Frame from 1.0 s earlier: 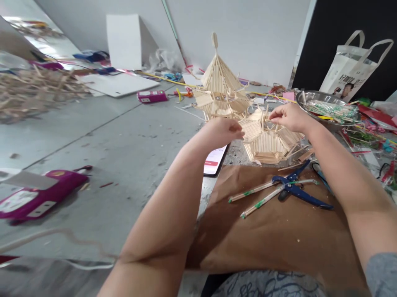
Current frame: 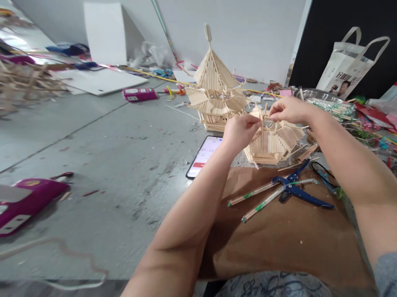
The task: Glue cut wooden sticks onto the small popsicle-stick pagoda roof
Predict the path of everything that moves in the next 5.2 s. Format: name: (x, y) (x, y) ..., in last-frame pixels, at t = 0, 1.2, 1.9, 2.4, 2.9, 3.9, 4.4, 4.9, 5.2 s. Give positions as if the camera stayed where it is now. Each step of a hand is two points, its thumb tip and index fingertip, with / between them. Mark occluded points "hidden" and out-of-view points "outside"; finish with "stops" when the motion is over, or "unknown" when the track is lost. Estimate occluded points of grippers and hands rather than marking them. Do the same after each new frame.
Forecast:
bare wooden stick: hidden hidden hidden (301, 157) (294, 149) (273, 120) stops
left hand: (259, 124)/(260, 123) (290, 179)/(288, 181) (276, 158)/(277, 161) (269, 152)/(271, 153) (250, 130)/(253, 133) (257, 126)/(262, 117) (261, 123)/(266, 121) stops
right hand: (270, 120)/(270, 120) (295, 153)/(294, 151) (301, 156)/(300, 159) (307, 156)/(304, 158) (305, 145)/(302, 147) (284, 123)/(280, 125) (282, 123)/(280, 125) (279, 124)/(277, 125) (279, 123)/(277, 125)

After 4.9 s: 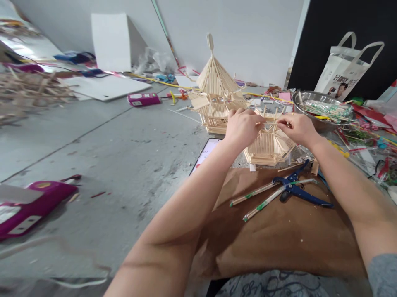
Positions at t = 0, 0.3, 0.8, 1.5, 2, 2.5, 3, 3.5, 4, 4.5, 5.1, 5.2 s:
blue pipe cutter: (292, 187) (292, 187) (292, 187) (292, 187) (292, 187) (292, 187) (301, 177) (343, 157) (341, 158) (330, 161) (346, 174) (355, 174)
bare wooden stick: (272, 122) (272, 122) (279, 127) (292, 160) (300, 162) (298, 166) (296, 161) (290, 160) (293, 156) (295, 160) (311, 172) (304, 166)
clear chopstick wrapper with green print: hidden hidden hidden hidden (340, 166) (304, 210) (320, 218) (345, 188) (329, 209) (331, 220) (320, 211) (328, 213)
left hand: (261, 124)/(264, 124) (263, 125)/(264, 123) (277, 130)/(277, 134) (285, 166)/(284, 168) (282, 176)/(282, 181) (281, 179)/(280, 183) (285, 178)/(282, 182) (283, 179)/(282, 182) (284, 179)/(283, 182) (286, 181)/(282, 184) (294, 190)/(292, 192) (290, 183)/(287, 186)
right hand: (278, 125)/(276, 126) (278, 125)/(276, 127) (280, 130)/(277, 130) (293, 166)/(290, 164) (339, 162)/(336, 159) (310, 179)/(309, 179) (308, 187)/(307, 183) (340, 168)/(332, 165) (341, 166)/(328, 165) (332, 176)/(316, 171) (329, 186)/(315, 177) (331, 181)/(324, 174)

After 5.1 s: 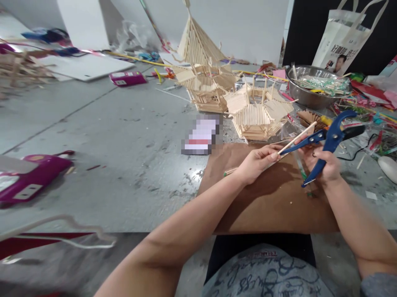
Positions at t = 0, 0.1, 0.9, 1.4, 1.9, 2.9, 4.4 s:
blue pipe cutter: (331, 139) (340, 138) (289, 151) (284, 155) (284, 155) (284, 156) (289, 163)
bare wooden stick: (297, 139) (290, 133) (289, 131) (295, 138) (295, 139) (297, 138) (287, 145)
clear chopstick wrapper with green print: (305, 176) (313, 177) hidden hidden hidden hidden hidden
left hand: (279, 155)/(279, 160) (276, 150)/(275, 155) (271, 147)/(271, 154) (270, 156)/(272, 162) (271, 156)/(272, 163) (275, 157)/(273, 160) (274, 160)/(272, 163)
right hand: (315, 152)/(301, 145) (317, 148)/(311, 143) (292, 161)/(292, 149) (286, 164)/(286, 152) (288, 165)/(287, 153) (288, 167)/(288, 159) (290, 172)/(296, 177)

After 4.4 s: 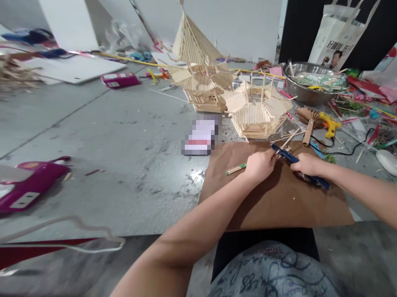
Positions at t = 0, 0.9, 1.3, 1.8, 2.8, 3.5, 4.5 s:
blue pipe cutter: (292, 159) (290, 160) (292, 161) (290, 158) (289, 160) (287, 158) (293, 150)
bare wooden stick: (287, 142) (287, 141) (291, 140) (288, 139) (287, 143) (286, 142) (272, 150)
right hand: (292, 168)/(298, 173) (291, 168)/(296, 173) (293, 173)/(295, 175) (292, 173)/(292, 173) (290, 169)/(294, 175) (288, 168)/(291, 174) (291, 159)/(297, 158)

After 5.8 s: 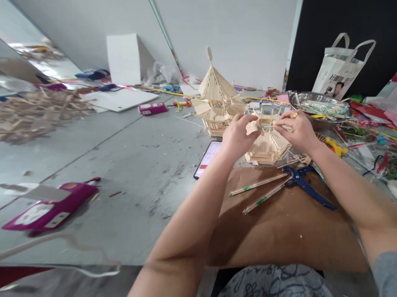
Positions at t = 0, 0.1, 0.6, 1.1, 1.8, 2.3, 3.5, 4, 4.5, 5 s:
blue pipe cutter: (299, 179) (299, 179) (299, 179) (299, 179) (299, 179) (299, 179) (327, 149) (323, 154) (320, 157) (322, 158)
bare wooden stick: (265, 124) (265, 123) (263, 122) (263, 122) (283, 149) (290, 172) (287, 176) (285, 176) (285, 177) (280, 173)
left hand: (257, 132)/(256, 120) (256, 131)/(254, 119) (257, 129)/(258, 121) (260, 125)/(261, 124) (279, 147)/(279, 150) (291, 174)/(290, 180) (289, 184)/(287, 186) (288, 179)/(286, 182) (291, 181)/(285, 182) (287, 177)/(281, 180)
right hand: (273, 127)/(273, 126) (270, 125)/(270, 124) (262, 124)/(264, 124) (263, 123)/(263, 123) (285, 146)/(283, 145) (301, 168)/(303, 166) (321, 169)/(323, 170) (316, 176)/(313, 173) (315, 175)/(300, 167) (308, 173)/(309, 168)

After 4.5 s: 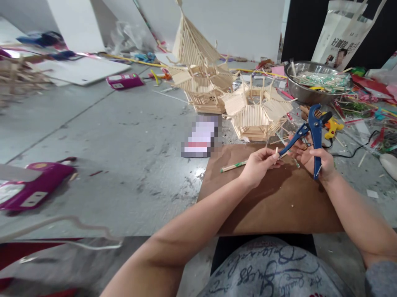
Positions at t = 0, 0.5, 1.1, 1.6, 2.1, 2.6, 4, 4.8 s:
blue pipe cutter: (315, 132) (316, 134) (298, 146) (292, 148) (282, 153) stops
bare wooden stick: (277, 152) (271, 148) (279, 157) (278, 154) (268, 152) stops
left hand: (282, 155)/(276, 157) (278, 151)/(272, 155) (283, 158)/(276, 158) (278, 160)/(280, 163) (270, 152)/(270, 158) (268, 153)/(273, 155) (270, 152)/(271, 158) (272, 154)/(266, 157)
right hand: (308, 150)/(292, 143) (300, 148)/(302, 144) (286, 159)/(287, 156) (286, 161)/(290, 149) (288, 164)/(287, 148) (287, 166)/(287, 150) (290, 165)/(289, 156) (291, 164)/(290, 148)

